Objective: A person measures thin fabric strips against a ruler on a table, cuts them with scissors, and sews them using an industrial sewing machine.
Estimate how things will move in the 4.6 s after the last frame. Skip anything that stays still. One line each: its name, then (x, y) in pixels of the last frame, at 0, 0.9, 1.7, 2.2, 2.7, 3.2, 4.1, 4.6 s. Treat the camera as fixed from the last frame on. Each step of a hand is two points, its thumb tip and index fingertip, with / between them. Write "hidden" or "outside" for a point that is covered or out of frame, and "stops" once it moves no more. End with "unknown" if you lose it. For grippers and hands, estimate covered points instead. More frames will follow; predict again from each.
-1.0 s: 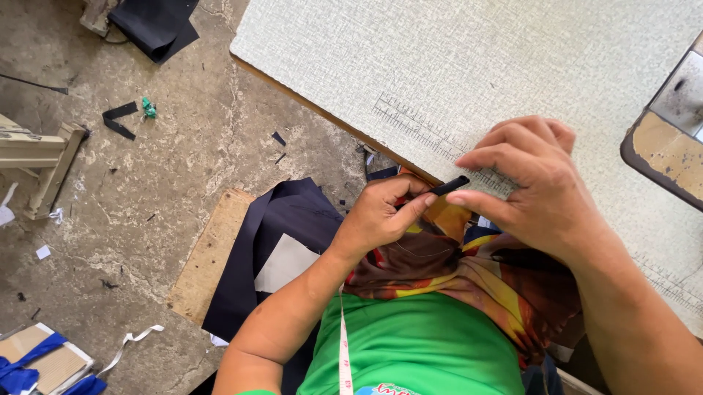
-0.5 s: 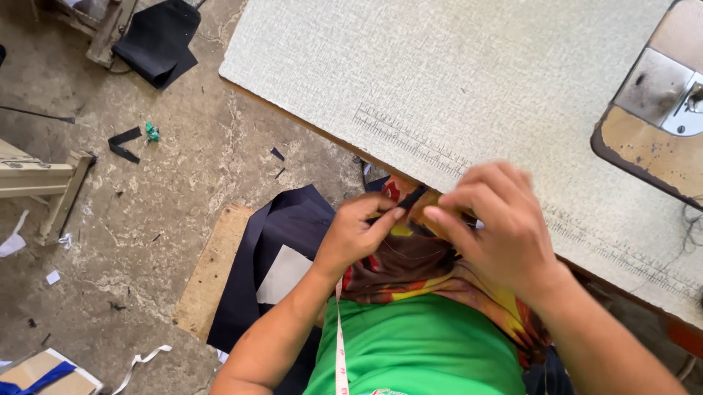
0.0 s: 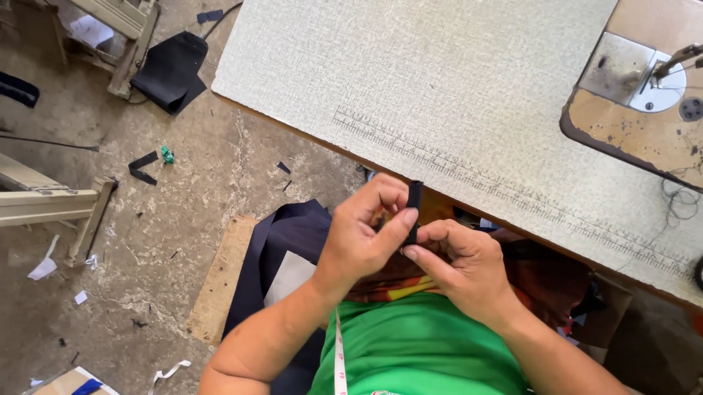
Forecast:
thin dark navy fabric strip: (413, 206) (568, 225) (577, 197) (590, 198) (598, 188) (591, 195) (583, 201) (598, 203)
left hand: (412, 210)/(401, 218) (625, 107)/(623, 95) (603, 141)/(629, 107) (595, 137)/(635, 111) (611, 120)/(631, 111) (593, 141)/(644, 102) (611, 132)/(639, 98) (594, 159)/(635, 133)
right hand: (408, 251)/(414, 246) (570, 204)/(576, 173) (699, 139)/(681, 146) (685, 77)/(680, 72) outside/(677, 84) outside/(684, 83) (679, 132)/(669, 117) (626, 208)/(616, 215)

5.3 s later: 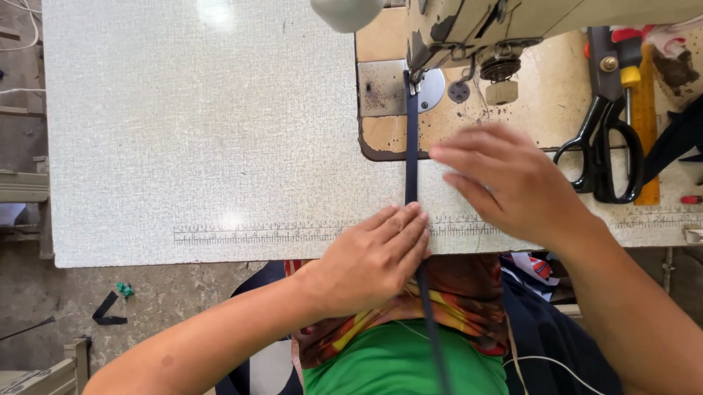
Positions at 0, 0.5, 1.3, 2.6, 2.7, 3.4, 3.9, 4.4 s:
thin dark navy fabric strip: (413, 197) (411, 201) (414, 198) (420, 160) (420, 158) (413, 131) (410, 141) (407, 139)
left hand: (420, 256)/(429, 234) (421, 271)/(429, 243) (395, 189)/(394, 178) (370, 52)/(367, 30) (370, 50)/(366, 27) (426, 197)/(433, 170) (407, 204)/(420, 185) (422, 256)/(419, 232)
right hand: (447, 187)/(429, 166) (428, 200)/(408, 173) (420, 239)/(411, 209) (424, 152)/(414, 116) (426, 146)/(413, 112) (436, 249)/(429, 241) (464, 184)/(459, 138) (422, 207)/(402, 176)

